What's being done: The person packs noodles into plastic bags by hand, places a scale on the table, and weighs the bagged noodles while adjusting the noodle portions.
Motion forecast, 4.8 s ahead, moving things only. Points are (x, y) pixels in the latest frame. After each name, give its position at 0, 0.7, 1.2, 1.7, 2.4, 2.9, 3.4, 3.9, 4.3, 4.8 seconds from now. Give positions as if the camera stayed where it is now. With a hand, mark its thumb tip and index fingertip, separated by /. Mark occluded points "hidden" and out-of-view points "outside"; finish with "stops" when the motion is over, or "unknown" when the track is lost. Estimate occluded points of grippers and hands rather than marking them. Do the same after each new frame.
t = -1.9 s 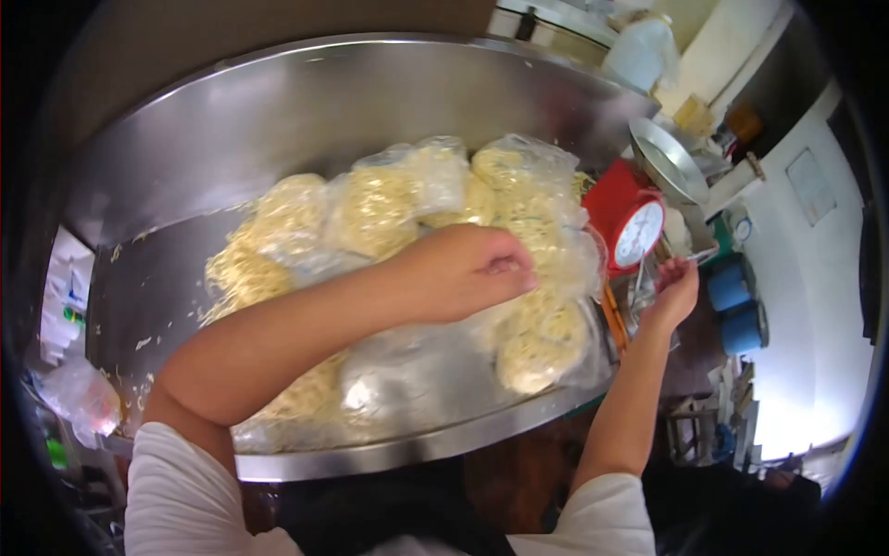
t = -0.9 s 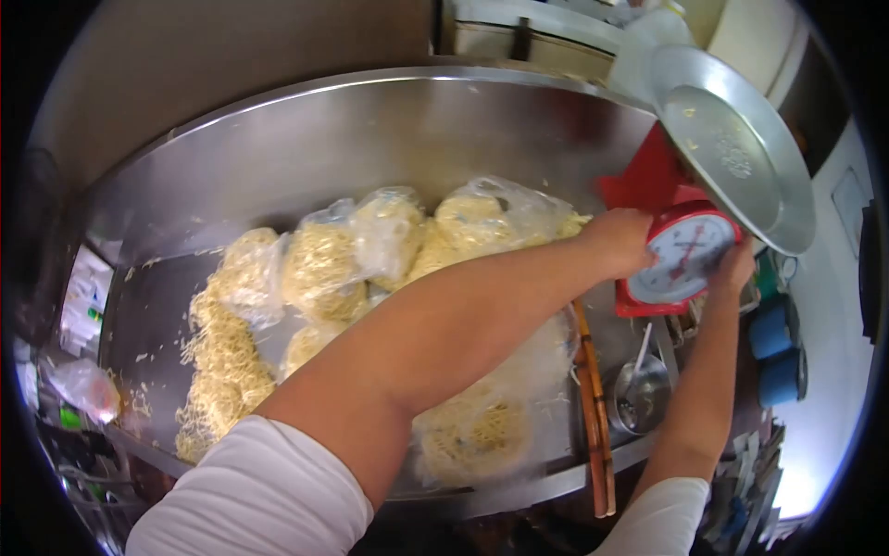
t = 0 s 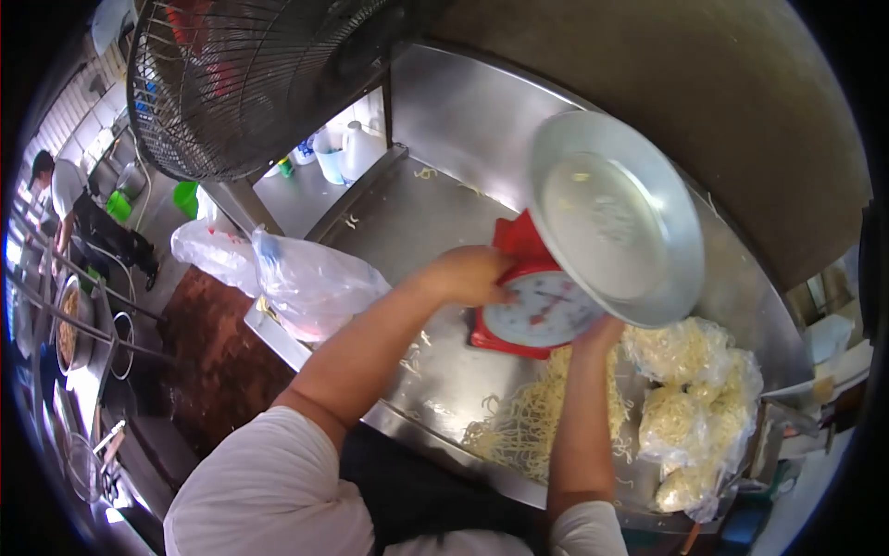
red dial scale with metal pan: (556, 278) (499, 239) stops
clear plastic bag of noodles: (653, 347) (653, 347) (642, 321) (673, 317) (576, 135) (538, 155) (544, 155) (544, 155) (551, 177) (531, 173)
left hand: (509, 301)/(504, 277) (472, 239)/(468, 199) (446, 394)/(459, 373) (430, 379)/(442, 363) (417, 407)/(428, 388) (416, 407)/(427, 388) (442, 417)/(452, 400) (659, 135)/(630, 122) (597, 135)/(580, 117) (585, 100)/(571, 117)
right hand: (626, 292)/(616, 277) (560, 255)/(560, 259) (660, 336)/(657, 341) (724, 274)/(722, 276) (649, 59)/(642, 60) (602, 86)/(598, 98) (640, 333)/(634, 330) (630, 305)/(627, 294) (641, 143)/(641, 131) (567, 139)/(573, 112)

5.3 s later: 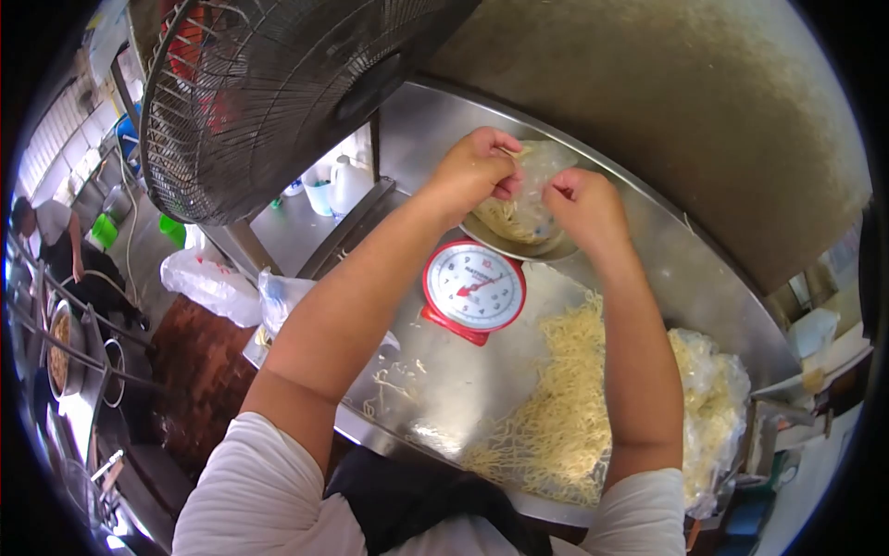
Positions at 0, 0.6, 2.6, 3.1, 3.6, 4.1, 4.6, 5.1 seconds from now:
clear plastic bag of noodles: (522, 203) (522, 197) hidden (539, 211) (539, 211) (539, 211) (539, 211) (565, 209)
handful of yellow noodles: hidden hidden hidden hidden (603, 170) (612, 146) (576, 140) (513, 135)
left hand: (515, 165)/(517, 151) (481, 152)/(479, 144) unknown
right hand: (544, 192)/(552, 192) (572, 192)/(576, 191) unknown

